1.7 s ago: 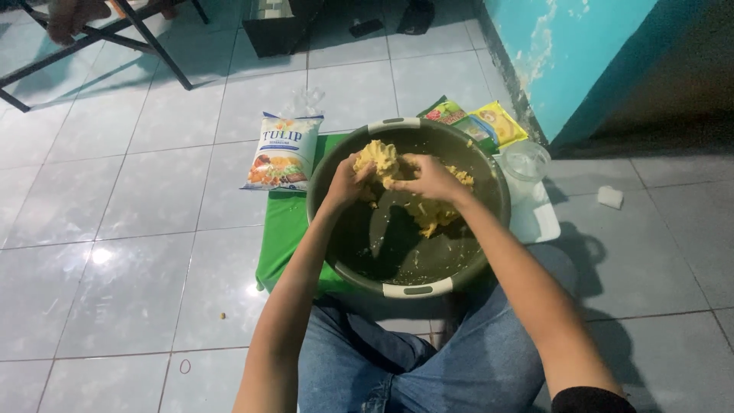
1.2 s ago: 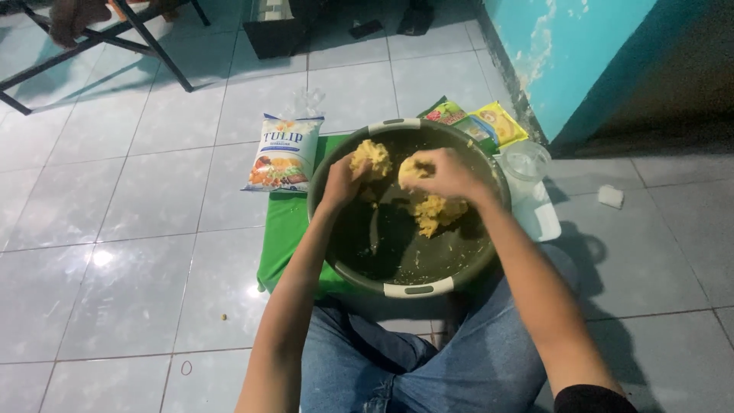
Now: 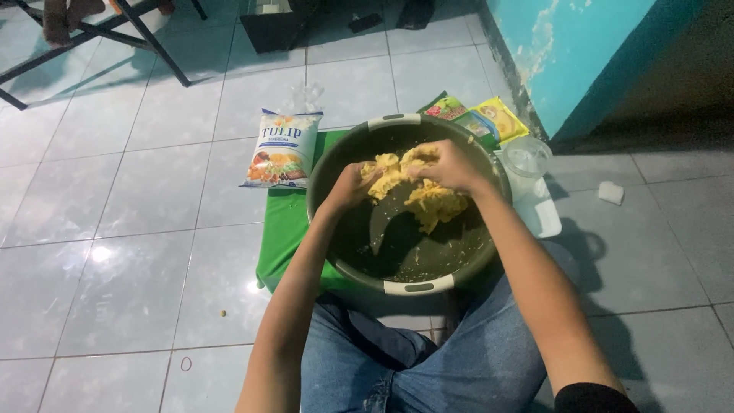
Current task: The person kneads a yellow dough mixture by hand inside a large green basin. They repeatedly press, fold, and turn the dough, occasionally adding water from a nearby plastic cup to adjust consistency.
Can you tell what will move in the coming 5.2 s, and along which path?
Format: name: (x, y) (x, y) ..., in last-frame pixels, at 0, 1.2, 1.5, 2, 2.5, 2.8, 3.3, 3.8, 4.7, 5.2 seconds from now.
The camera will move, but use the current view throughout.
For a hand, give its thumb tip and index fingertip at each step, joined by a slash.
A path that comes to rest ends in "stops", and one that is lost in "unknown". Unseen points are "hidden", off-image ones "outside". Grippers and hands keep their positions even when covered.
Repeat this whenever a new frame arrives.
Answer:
yellow dough: (411, 184) (418, 189) (421, 188) (417, 191) (417, 185) (411, 183) (437, 186) (414, 180) (433, 198) (438, 191)
left hand: (388, 170)/(384, 174) (394, 206)/(387, 191) (396, 205)/(389, 190) (393, 199)/(387, 189) (395, 189)/(387, 183) (390, 180)/(383, 183) (386, 177)/(383, 164) (378, 158)/(379, 158) (368, 209)/(376, 182) (384, 192)/(388, 178)
right hand: (408, 172)/(411, 164) (424, 168)/(442, 157) (419, 159)/(430, 151) (406, 171)/(407, 157) (407, 185)/(414, 152) (402, 185)/(399, 166) (452, 186)/(450, 153) (394, 187)/(394, 168) (418, 177)/(424, 170) (427, 157)/(429, 145)

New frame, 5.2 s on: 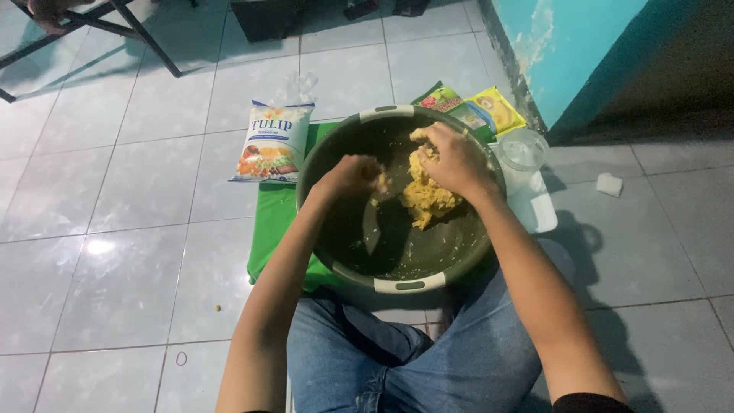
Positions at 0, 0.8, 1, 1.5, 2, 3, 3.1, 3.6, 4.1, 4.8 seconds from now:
yellow dough: (429, 187) (423, 188) (423, 192) (417, 190) (416, 134) (381, 165) (390, 141) (379, 194) (375, 202) (382, 203)
left hand: (375, 188)/(379, 173) (351, 184)/(350, 162) (357, 188)/(352, 167) (354, 176)/(351, 158) (333, 145)/(330, 132) (339, 148)/(331, 130) (334, 145)/(325, 128) (334, 144)/(323, 134) (340, 145)/(325, 138) (323, 140)/(320, 133)
right hand: (418, 152)/(420, 140) (451, 200)/(406, 176) (425, 182)/(398, 175) (410, 180)/(406, 176) (404, 132)/(395, 124) (375, 181)/(376, 149) (385, 165)/(395, 120) (397, 221)/(383, 188) (383, 198)/(383, 191) (418, 217)/(391, 217)

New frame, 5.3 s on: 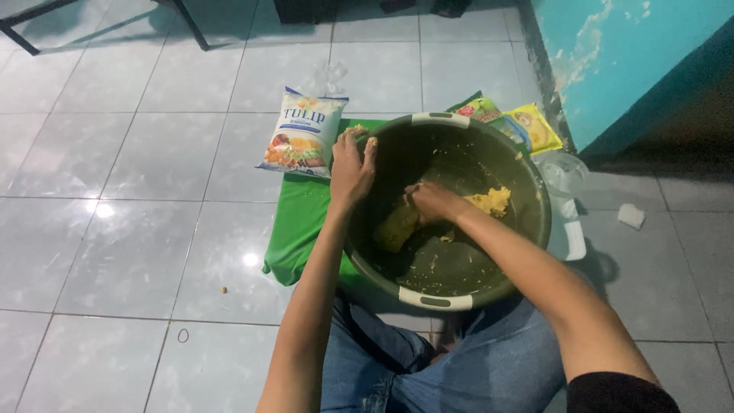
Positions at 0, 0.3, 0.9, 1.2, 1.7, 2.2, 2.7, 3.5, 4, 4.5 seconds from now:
yellow dough: (401, 220) (412, 196) (462, 181) (534, 114) (448, 196) (454, 189) (433, 204) (476, 139) (417, 216) (457, 187)
left hand: (376, 139)/(365, 133) (377, 138)/(368, 130) (371, 135)/(366, 129) (369, 133)/(367, 127) (379, 136)/(369, 131) (385, 135)/(373, 131) (381, 132)/(372, 128) (375, 132)/(369, 131) (392, 138)/(378, 132) (397, 140)/(378, 137)
right hand: (420, 218)/(419, 208) (429, 196)/(414, 181) (457, 182)/(461, 154) (508, 125)/(538, 94) (435, 216)/(434, 160) (439, 188)/(446, 165) (452, 242)/(441, 198) (456, 165)/(490, 113) (478, 240)/(460, 186) (472, 194)/(477, 165)

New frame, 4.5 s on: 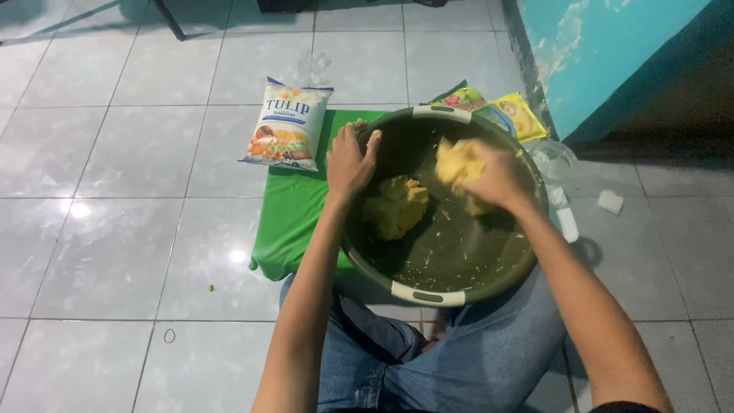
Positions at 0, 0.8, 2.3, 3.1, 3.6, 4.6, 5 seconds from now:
yellow dough: (442, 178) (397, 204) (384, 203) (382, 197) (385, 198) (377, 201) (382, 204)
left hand: (380, 132)/(361, 129) (378, 135)/(355, 131) (355, 130)/(343, 126) (362, 134)/(336, 130) (362, 134)/(337, 129) (364, 138)/(340, 134) (365, 138)/(343, 135)
right hand: (456, 185)/(460, 156) (397, 186)/(408, 151) (394, 207)/(402, 190) (404, 207)/(411, 173) (388, 159)/(404, 140) (386, 234)/(394, 192) (385, 251)/(399, 202)

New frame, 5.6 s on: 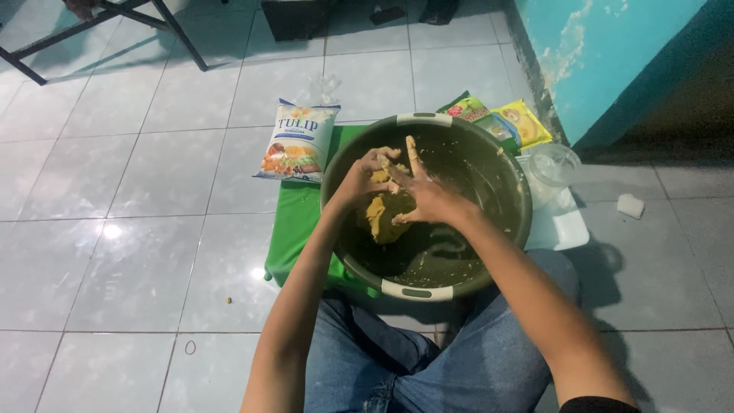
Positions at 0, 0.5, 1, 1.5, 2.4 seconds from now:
left hand: (403, 192)/(401, 167) (401, 161)/(404, 161) (392, 152)/(394, 153) (392, 157)/(386, 161) (404, 172)/(405, 167)
right hand: (397, 228)/(384, 167) (382, 224)/(384, 164) (381, 207)/(378, 156) (390, 197)/(399, 141) (398, 205)/(389, 161)

